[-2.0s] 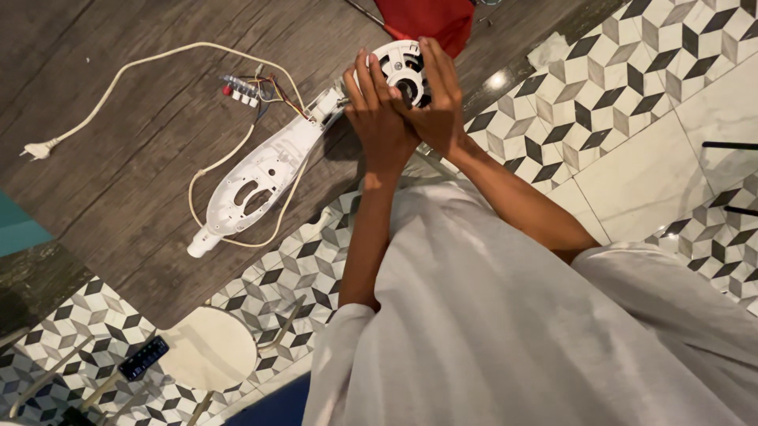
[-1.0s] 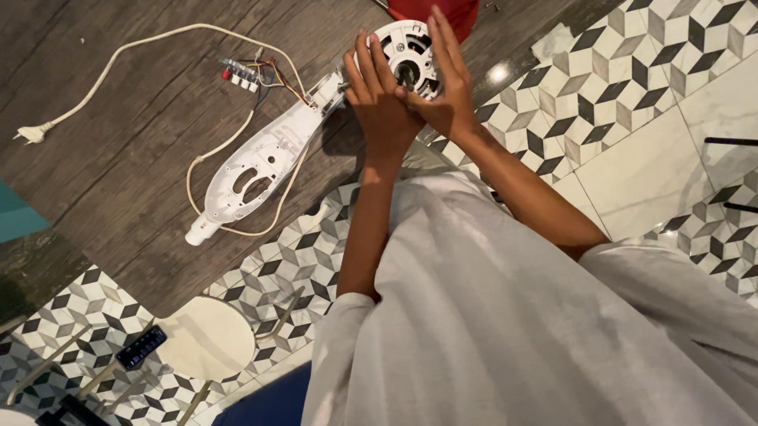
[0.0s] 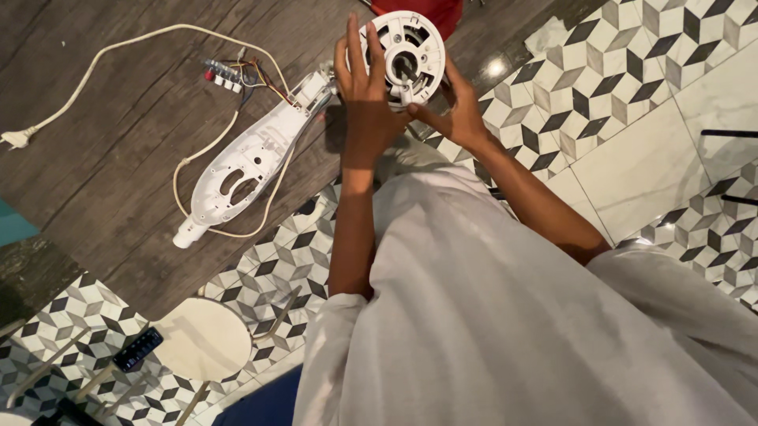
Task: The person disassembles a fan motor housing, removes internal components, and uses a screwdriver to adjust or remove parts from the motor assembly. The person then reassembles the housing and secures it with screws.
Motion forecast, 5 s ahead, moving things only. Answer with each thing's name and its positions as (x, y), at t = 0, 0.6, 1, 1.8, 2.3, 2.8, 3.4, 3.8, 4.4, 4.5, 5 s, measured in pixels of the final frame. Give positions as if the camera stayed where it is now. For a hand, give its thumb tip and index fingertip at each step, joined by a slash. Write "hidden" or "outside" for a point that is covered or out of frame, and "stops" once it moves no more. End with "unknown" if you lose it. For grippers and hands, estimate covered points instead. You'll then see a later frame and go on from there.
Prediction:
white round fan motor housing: (400, 59) (400, 61) (394, 52) (415, 23) (412, 30) (406, 20) (413, 16) (413, 25) (404, 26) (405, 27) (397, 23)
small metal screw: hidden hidden hidden hidden hidden hidden hidden (442, 27) (430, 24) (429, 27) (430, 17)
left hand: (418, 97)/(373, 26) (424, 104)/(373, 27) (404, 77)/(387, 19) (411, 55)/outside (409, 65)/outside (413, 54)/outside (425, 40)/outside (429, 44)/outside (421, 43)/outside (420, 45)/outside (409, 39)/outside
right hand: (410, 107)/(433, 45) (413, 105)/(438, 37) (429, 85)/(439, 31) outside outside outside outside (452, 30)/(450, 21) (440, 24)/(436, 13) (439, 28)/(435, 17) (434, 16)/(433, 6)

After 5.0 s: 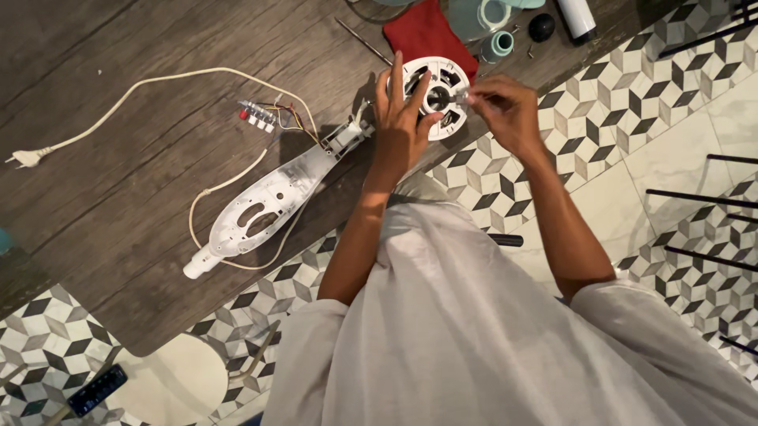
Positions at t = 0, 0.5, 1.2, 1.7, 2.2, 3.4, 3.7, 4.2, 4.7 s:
small metal screw: (463, 98) (448, 92) (449, 89) (464, 115) (440, 120) (451, 107) (450, 104) (450, 109) (449, 112)
left hand: (442, 114)/(430, 75) (437, 111)/(421, 73) (438, 113)/(420, 75) (437, 114)/(423, 75) (435, 112)/(424, 76) (426, 125)/(431, 77) (427, 124)/(428, 76) (423, 128)/(431, 74) (429, 125)/(425, 69)
right hand: (467, 98)/(467, 89) (449, 100)/(453, 91) (452, 97)/(453, 87) (465, 119)/(473, 103) (438, 131)/(445, 121) (458, 106)/(464, 88) (455, 108)/(460, 82) (451, 111)/(463, 85) (451, 114)/(460, 78)

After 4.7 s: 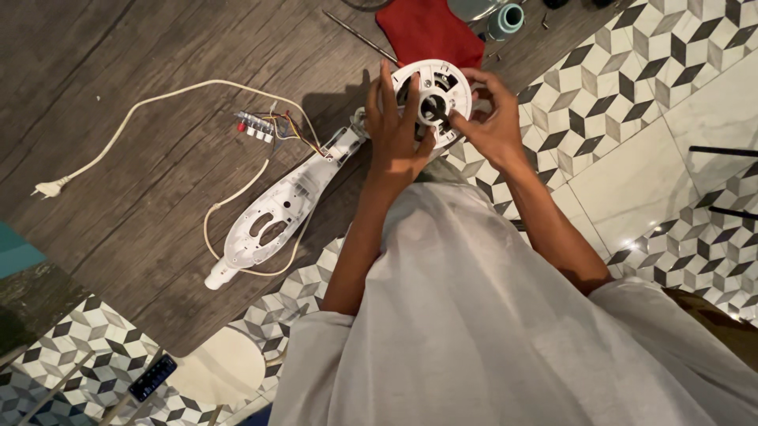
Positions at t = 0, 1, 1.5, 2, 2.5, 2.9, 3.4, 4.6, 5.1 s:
white round fan motor housing: (430, 105) (423, 101) (422, 104) (420, 107) (423, 108) (424, 107) (423, 109) stops
small metal screw: (450, 114) (439, 102) (436, 105) (435, 106) (438, 110) (441, 107) (441, 109) (425, 104) (429, 105)
left hand: (430, 129)/(417, 74) (425, 132)/(411, 75) (421, 132)/(407, 76) (421, 136)/(407, 78) (422, 133)/(411, 79) (423, 133)/(412, 78) (422, 134)/(411, 79) (414, 131)/(399, 76) (419, 135)/(407, 77)
right hand: (452, 115)/(459, 76) (445, 106)/(451, 96) (445, 108)/(450, 99) (447, 106)/(452, 99) (448, 113)/(455, 101) (450, 111)/(455, 99) (447, 114)/(455, 104) (447, 112)/(435, 103) (447, 113)/(434, 107)

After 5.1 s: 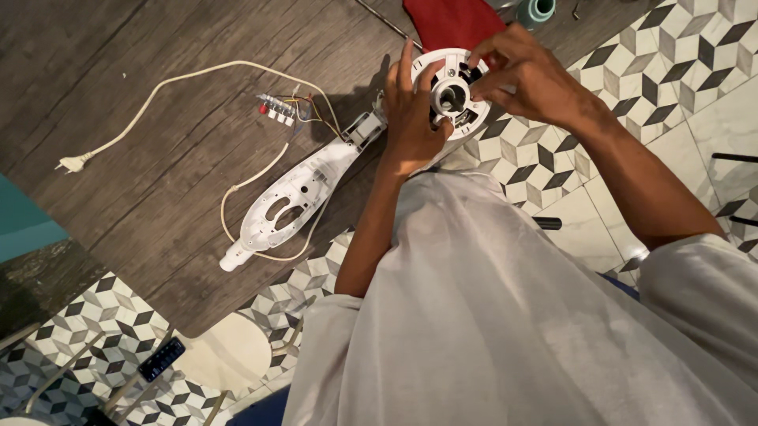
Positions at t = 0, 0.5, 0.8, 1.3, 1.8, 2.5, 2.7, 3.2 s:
white round fan motor housing: (449, 95) (451, 94) (451, 91) (451, 90) (450, 86) (451, 74) stops
small metal screw: (471, 91) (476, 93) (476, 87) (478, 89) (487, 90) stops
red-handled screwdriver: (398, 30) (398, 30) (398, 30) (398, 30) (398, 30) (498, 43) (611, 61) (724, 202)
left hand: (448, 124)/(441, 62) (449, 121)/(446, 62) (447, 117)/(444, 59) (445, 116)/(444, 59) (450, 111)/(438, 54) (457, 108)/(430, 40) (460, 105)/(434, 36) (457, 101)/(453, 42)
right hand: (480, 101)/(467, 94) (483, 104)/(473, 91) (486, 91)/(467, 83) (479, 91)/(471, 75) (479, 80)/(476, 54) (521, 63)/(542, 34) (635, 54)/(670, 9) (738, 166)/outside

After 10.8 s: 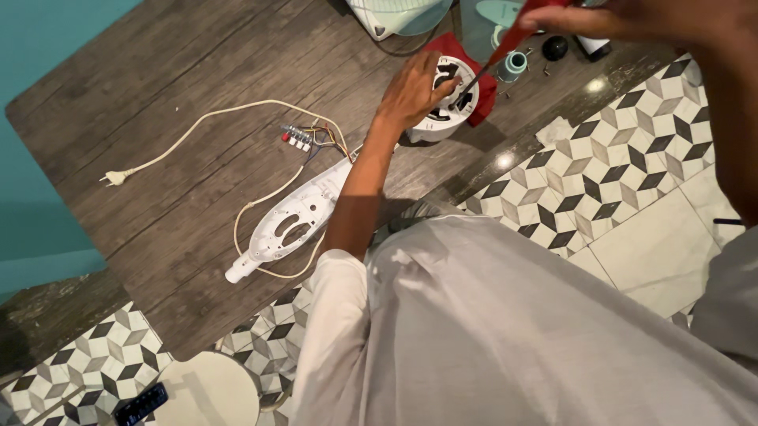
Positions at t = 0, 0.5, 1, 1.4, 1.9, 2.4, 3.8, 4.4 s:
white round fan motor housing: (441, 99) (442, 99) (443, 99) (442, 97) (445, 100) (453, 101) (454, 110) (453, 113)
red-handled screwdriver: hidden hidden (501, 36) (509, 42) (523, 39) (528, 50) (545, 68) (574, 85)
left hand: (457, 81)/(436, 57) (461, 81)/(436, 53) (461, 83)/(437, 59) (464, 87)/(440, 58) (467, 91)/(442, 67) (478, 92)/(452, 67) (483, 101)/(455, 76) (486, 111)/(454, 74)

